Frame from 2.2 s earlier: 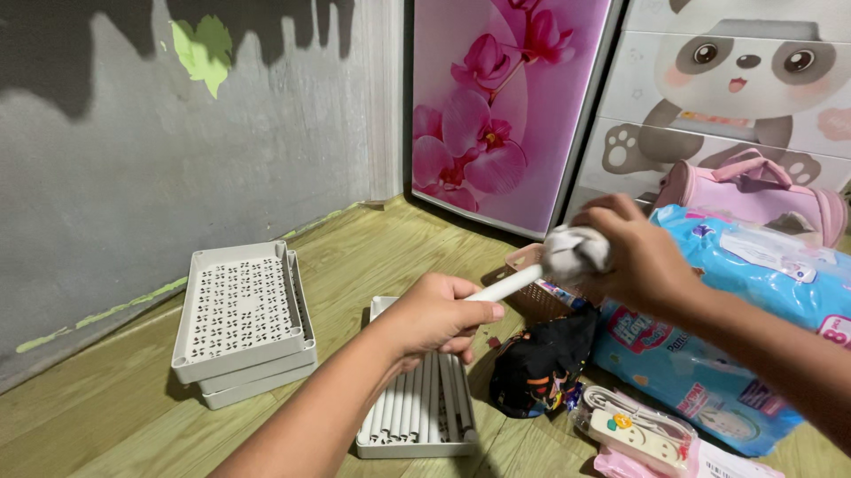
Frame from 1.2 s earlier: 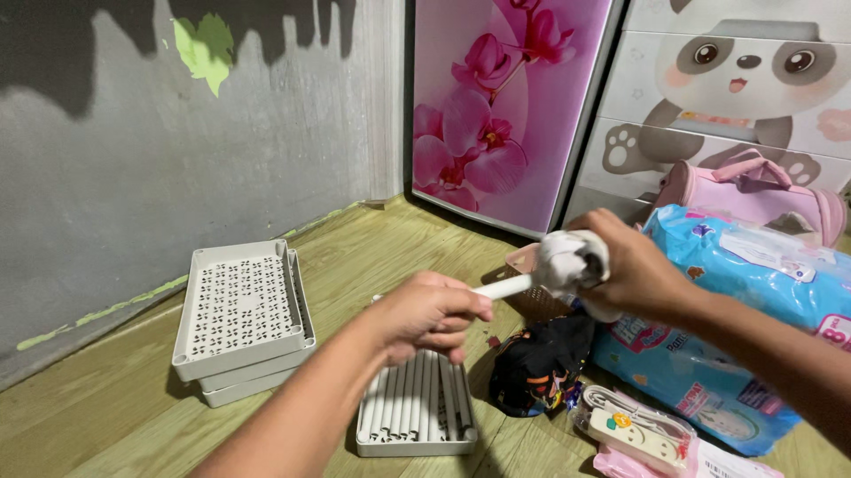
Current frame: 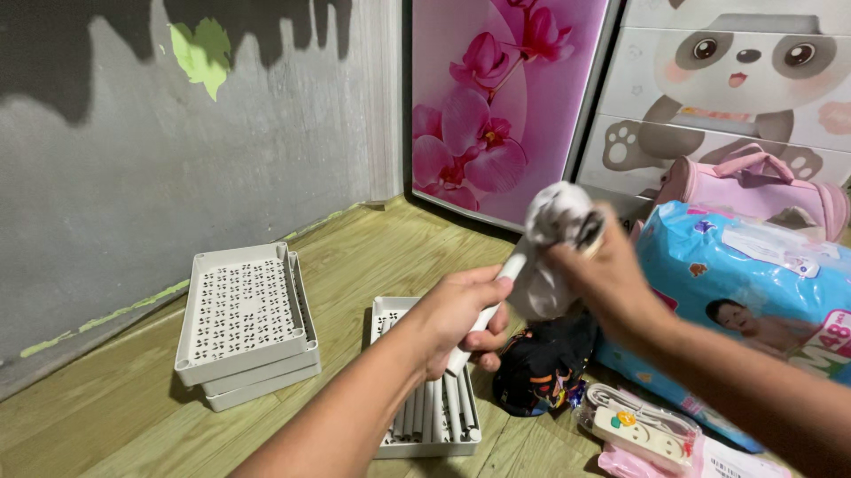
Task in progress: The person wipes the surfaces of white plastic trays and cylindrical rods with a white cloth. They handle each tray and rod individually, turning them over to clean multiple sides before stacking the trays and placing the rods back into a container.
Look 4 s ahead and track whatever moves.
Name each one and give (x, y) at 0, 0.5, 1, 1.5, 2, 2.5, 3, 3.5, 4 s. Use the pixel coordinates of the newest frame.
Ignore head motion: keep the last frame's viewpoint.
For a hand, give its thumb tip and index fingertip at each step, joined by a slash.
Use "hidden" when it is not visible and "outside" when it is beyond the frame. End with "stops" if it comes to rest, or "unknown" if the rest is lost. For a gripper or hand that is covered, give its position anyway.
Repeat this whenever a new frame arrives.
white plastic rod: (500, 287) (495, 297) (509, 305) (523, 286) (470, 272) (439, 248) (389, 252) (394, 244) (424, 248)
white cloth: (555, 246) (512, 274) (541, 243) (615, 207) (495, 250) (455, 265) (441, 325) (419, 326) (426, 314)
left hand: (505, 282)/(521, 290) (497, 297)/(500, 304) (517, 301)/(518, 306) (514, 298)/(529, 301) (467, 269)/(481, 281) (429, 257)/(445, 256) (378, 230)/(397, 226) (397, 220)/(419, 223) (422, 246)/(434, 231)
right hand: (545, 248)/(560, 219) (516, 288)/(508, 235) (536, 266)/(543, 206) (606, 196)/(614, 184) (502, 266)/(488, 213) (459, 291)/(453, 226) (468, 351)/(423, 300) (445, 350)/(404, 289) (443, 342)/(418, 280)

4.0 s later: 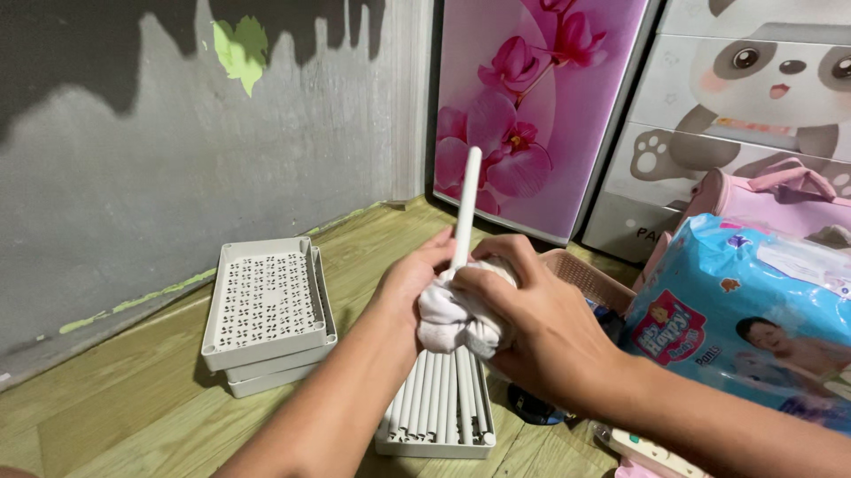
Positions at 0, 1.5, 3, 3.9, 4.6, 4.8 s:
white plastic rod: (461, 247) (495, 282) (494, 283) (491, 279) (504, 270) (511, 268)
white cloth: (465, 312) (549, 254) (534, 250) (534, 251) (558, 234) (579, 225)
left hand: (456, 246)/(468, 231) (475, 291)/(496, 274) (476, 296)/(490, 254) (475, 285)/(489, 255) (481, 293)/(502, 265) (481, 297)/(503, 266)
right hand: (480, 341)/(459, 279) (547, 271)/(539, 219) (540, 274)/(521, 224) (521, 289)/(539, 244) (551, 265)/(566, 223) (569, 252)/(586, 209)

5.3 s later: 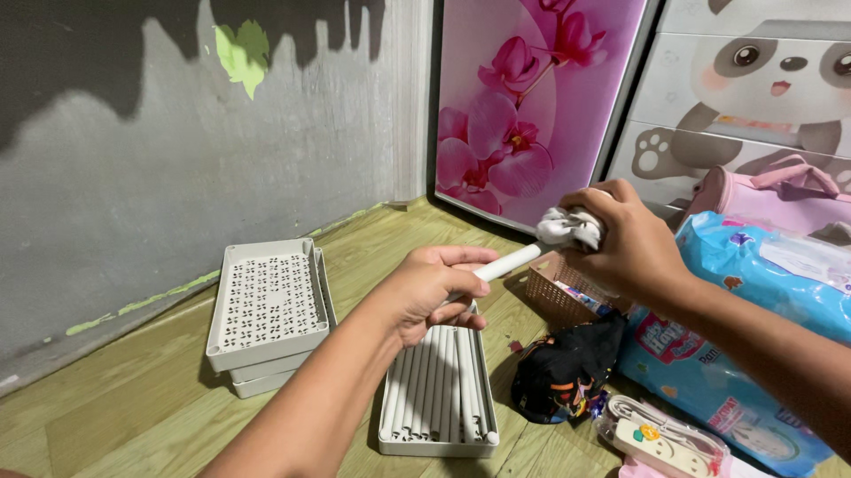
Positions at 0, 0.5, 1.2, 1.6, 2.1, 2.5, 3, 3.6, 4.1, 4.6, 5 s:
white plastic rod: (507, 264) (488, 264) (473, 273) (486, 281) (487, 278) (478, 278) (475, 282) (482, 210) (525, 235) (529, 252) (500, 229)
white cloth: (572, 228) (568, 220) (512, 244) (544, 246) (547, 245) (522, 251) (514, 257) (616, 213) (588, 188) (548, 256) (535, 244)
left hand: (481, 287)/(496, 261) (463, 271)/(487, 256) (465, 291)/(485, 272) (462, 299)/(483, 284) (470, 290)/(477, 287) (467, 273)/(475, 292) (472, 278)/(473, 295) (452, 254)/(462, 238) (495, 304)/(499, 270) (506, 323)/(507, 318) (479, 226)/(485, 230)
right hand: (558, 249)/(559, 202) (558, 244)/(558, 195) (508, 281)/(505, 226) (535, 270)/(531, 223) (537, 269)/(536, 222) (514, 289)/(517, 237) (507, 289)/(504, 241) (615, 177)/(612, 178) (591, 144)/(580, 150) (527, 251)/(521, 240) (520, 265)/(523, 226)

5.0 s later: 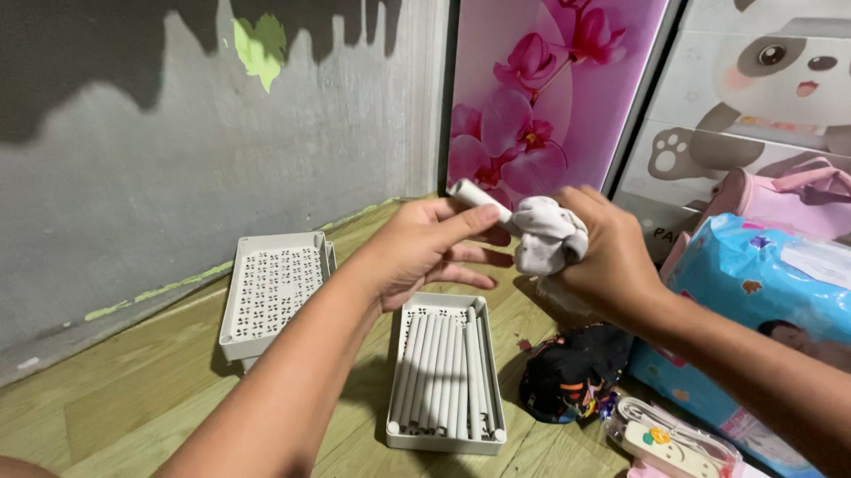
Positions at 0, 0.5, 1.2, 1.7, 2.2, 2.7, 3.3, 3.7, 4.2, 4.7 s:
white plastic rod: (512, 222) (489, 196) (497, 237) (496, 252) (494, 252) (485, 267) (490, 265) (507, 232) (533, 262) (530, 255)
white cloth: (548, 238) (573, 206) (556, 242) (566, 246) (542, 259) (524, 272) (535, 270) (637, 212) (583, 228) (604, 219)
left hand: (492, 218)/(496, 222) (434, 181)/(449, 194) (467, 241)/(482, 240) (449, 257)/(468, 248) (460, 253)/(481, 249) (472, 265)/(491, 262) (466, 269)/(487, 269) (453, 251)/(474, 246) (514, 276)/(531, 269) (494, 269)/(514, 262)
right hand: (532, 259)/(537, 219) (561, 221)/(568, 172) (549, 253)/(552, 208) (558, 254)/(555, 210) (530, 271)/(536, 226) (527, 286)/(516, 240) (534, 290)/(525, 237) (624, 199)/(671, 183) (576, 232)/(603, 190) (598, 217)/(607, 179)

